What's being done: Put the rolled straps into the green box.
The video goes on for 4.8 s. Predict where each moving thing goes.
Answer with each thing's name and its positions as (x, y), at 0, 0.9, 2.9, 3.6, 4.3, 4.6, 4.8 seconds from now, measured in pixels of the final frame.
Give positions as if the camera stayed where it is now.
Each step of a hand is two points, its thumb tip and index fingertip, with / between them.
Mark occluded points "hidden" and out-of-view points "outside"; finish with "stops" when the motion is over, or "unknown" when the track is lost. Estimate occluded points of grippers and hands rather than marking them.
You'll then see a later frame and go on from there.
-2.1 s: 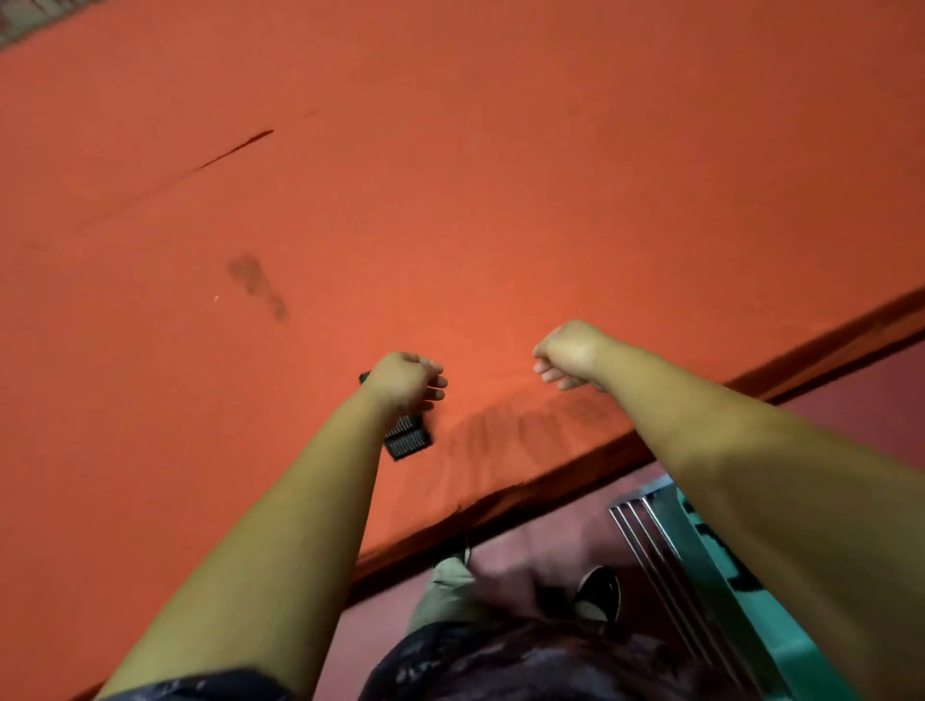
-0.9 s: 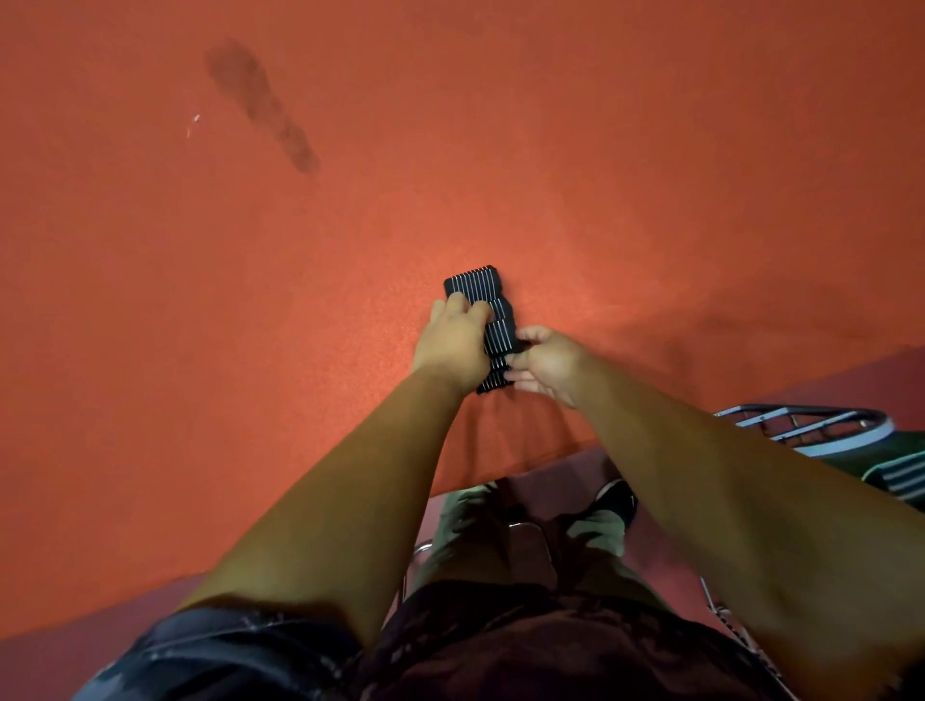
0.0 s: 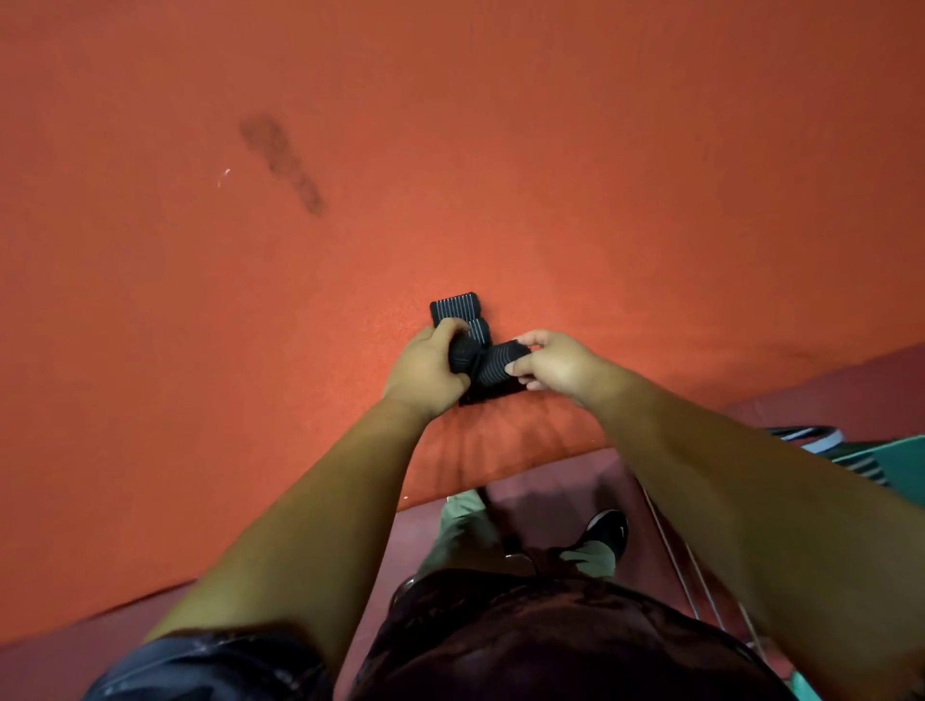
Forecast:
rolled black striped strap: (465, 351) (896, 395) outside hidden hidden hidden hidden
rolled black striped strap: (502, 364) outside outside hidden hidden hidden hidden
left hand: (460, 383)/(463, 339) (880, 406)/(881, 381) (887, 558)/(898, 561) (911, 491)/(919, 504) (532, 332)/(537, 339) (444, 343)/(446, 350) (430, 338)/(439, 338)
right hand: (509, 371)/(510, 348) outside (920, 609)/(910, 599) outside (642, 332)/(633, 341) (540, 342)/(534, 357) (511, 347)/(503, 350)

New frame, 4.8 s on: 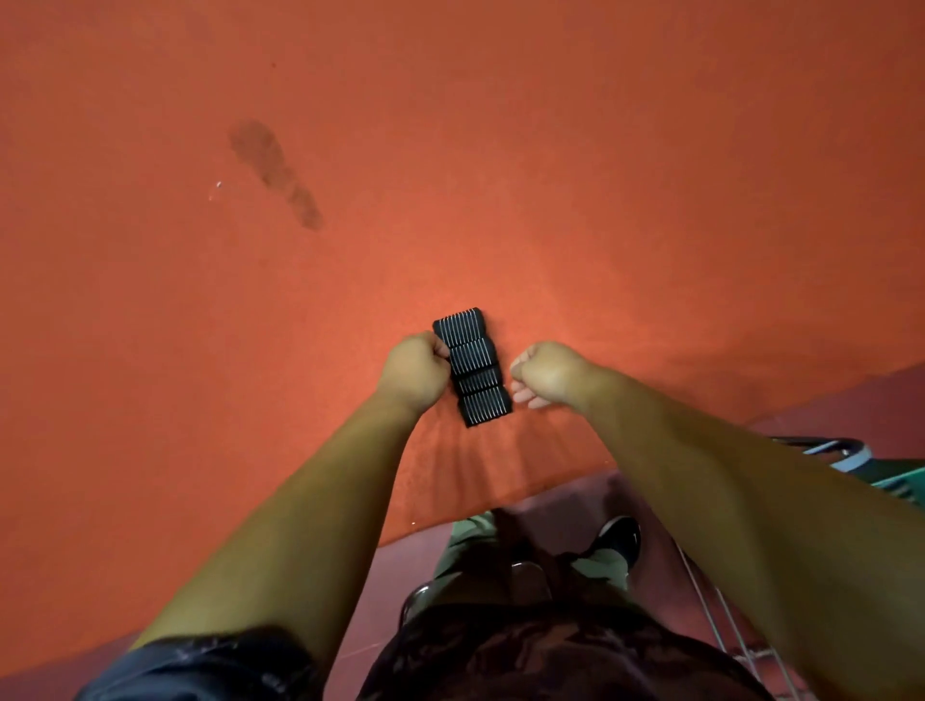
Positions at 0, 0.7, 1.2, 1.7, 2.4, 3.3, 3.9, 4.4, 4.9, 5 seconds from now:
rolled black striped strap: (460, 327) (463, 329) (448, 338) (544, 315) (879, 433) outside outside (913, 624) hidden hidden
rolled black striped strap: (471, 356) (466, 364) (472, 365) (593, 347) outside outside outside outside hidden hidden
left hand: (434, 364)/(444, 362) (454, 343)/(460, 316) (442, 355)/(443, 331) (548, 332)/(551, 300) (877, 436)/(873, 407) outside (914, 631)/outside (904, 597)/(900, 597) outside outside
right hand: (520, 370)/(511, 375) (471, 354)/(483, 348) (481, 369)/(488, 349) (598, 354)/(618, 320) outside outside outside (924, 647)/(924, 633) outside outside

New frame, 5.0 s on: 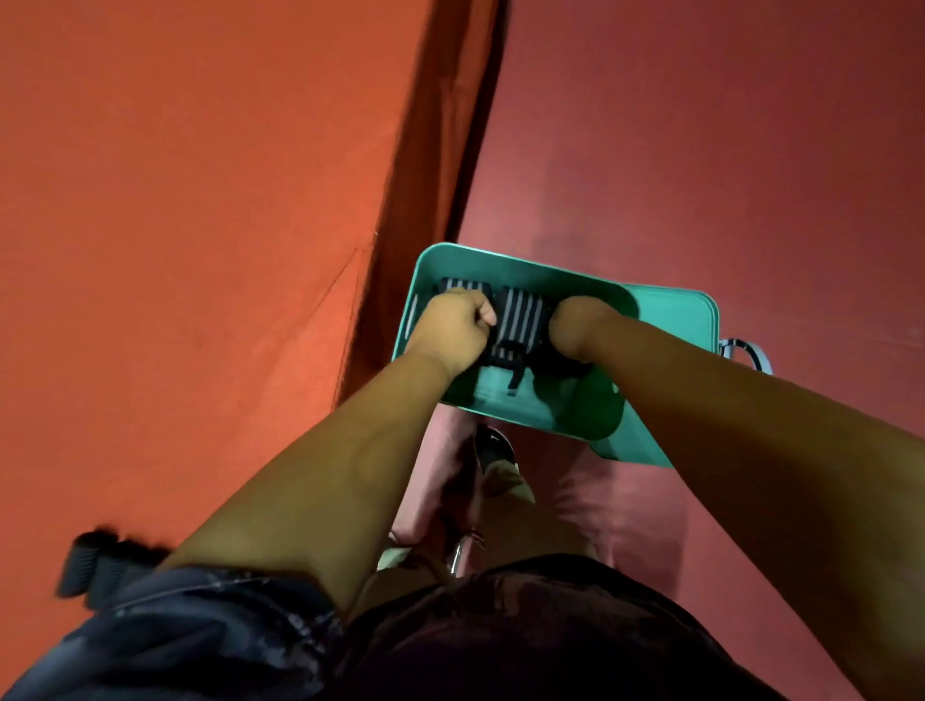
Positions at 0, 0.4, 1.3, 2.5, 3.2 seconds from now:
rolled black striped strap: (121, 597) (121, 597) (121, 597) (167, 599) (270, 399)
rolled black striped strap: (170, 595) (170, 595) (170, 595) (217, 599) (338, 398)
left hand: (471, 329)/(486, 329) (250, 414)/(264, 406) (89, 657)/(102, 648) (186, 617)/(159, 605) (294, 397)/(256, 381)
right hand: (564, 332)/(565, 344) (323, 353)/(333, 366) (154, 577)/(174, 579) (218, 602)/(211, 571) (336, 406)/(354, 368)

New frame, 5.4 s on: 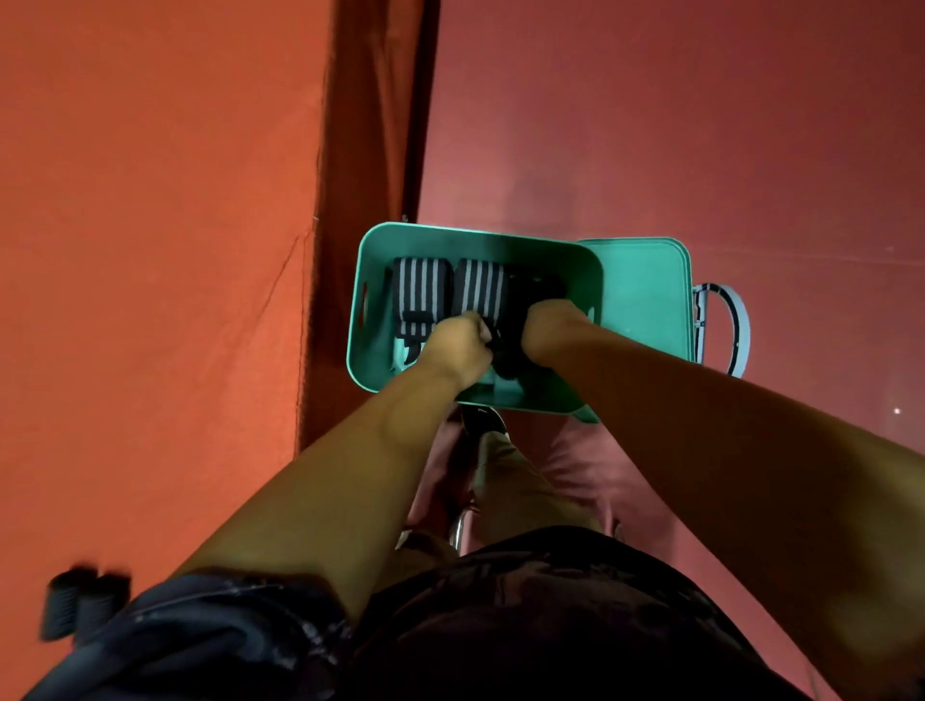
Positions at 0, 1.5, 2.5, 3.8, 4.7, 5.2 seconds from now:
rolled black striped strap: (64, 604) (64, 604) (89, 612) (129, 399) (410, 338) (430, 361)
rolled black striped strap: (100, 604) (100, 604) (129, 625) (208, 356) (466, 342) (462, 364)
left hand: (476, 351)/(484, 345) (44, 670)/(55, 679) (92, 636)/(79, 603) (147, 407)/(115, 377) (410, 360)/(408, 332) (426, 366)/(432, 348)
right hand: (536, 335)/(543, 329) (88, 582)/(115, 584) (130, 619)/(113, 597) (212, 365)/(202, 339) (478, 352)/(471, 334) (463, 375)/(465, 358)

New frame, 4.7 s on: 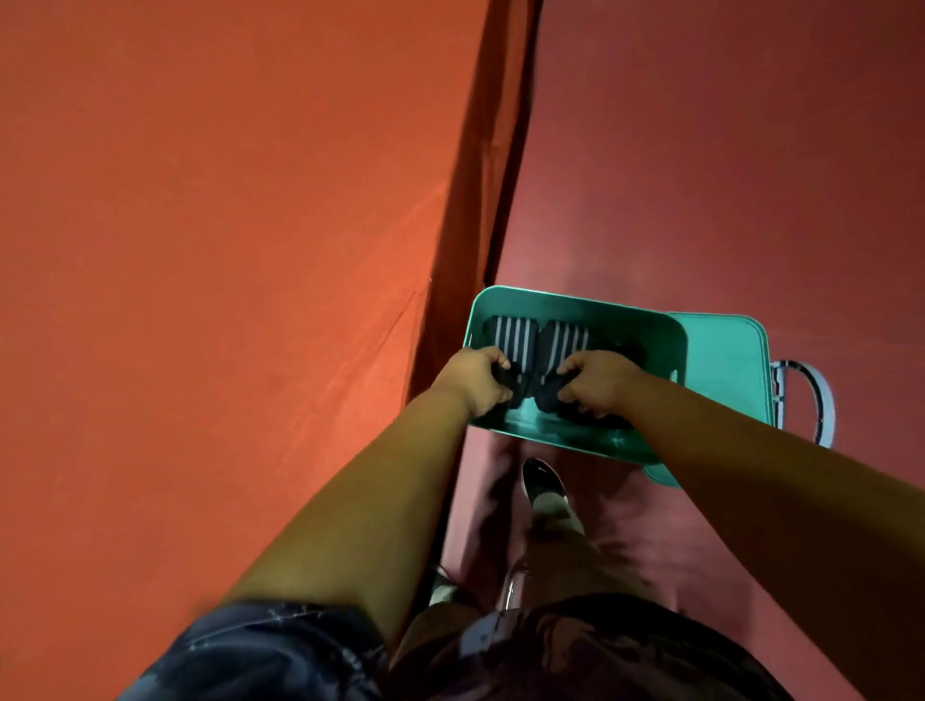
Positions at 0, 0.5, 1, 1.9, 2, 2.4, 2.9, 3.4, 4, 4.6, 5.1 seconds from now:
rolled black striped strap: (507, 382) (515, 405) (512, 418) hidden hidden hidden hidden (538, 423) hidden hidden hidden
rolled black striped strap: (555, 390) (544, 412) (545, 419) hidden hidden hidden hidden (545, 423) (545, 423) hidden hidden
green box lid: (720, 379) (720, 379) (720, 379) (720, 379) (720, 379) (650, 400) (655, 401) (660, 355) (568, 301) (566, 345) (568, 347)
left hand: (505, 401)/(503, 377) (511, 411)/(515, 396) (507, 403)/(509, 398) (718, 367)/(730, 377) (715, 371)/(733, 382) (697, 371)/(719, 385) (694, 370)/(721, 383) (626, 339)/(643, 347) (473, 322)/(475, 325) (451, 384)/(453, 363) (445, 401)/(454, 372)
right hand: (567, 400)/(560, 383) (547, 422)/(547, 407) (558, 417)/(553, 416) (775, 406)/(764, 408) (777, 417)/(769, 421) (753, 416)/(756, 413) (741, 416)/(750, 425) (744, 364)/(743, 367) (583, 357)/(577, 339) (624, 393)/(673, 380) (632, 410)/(678, 389)

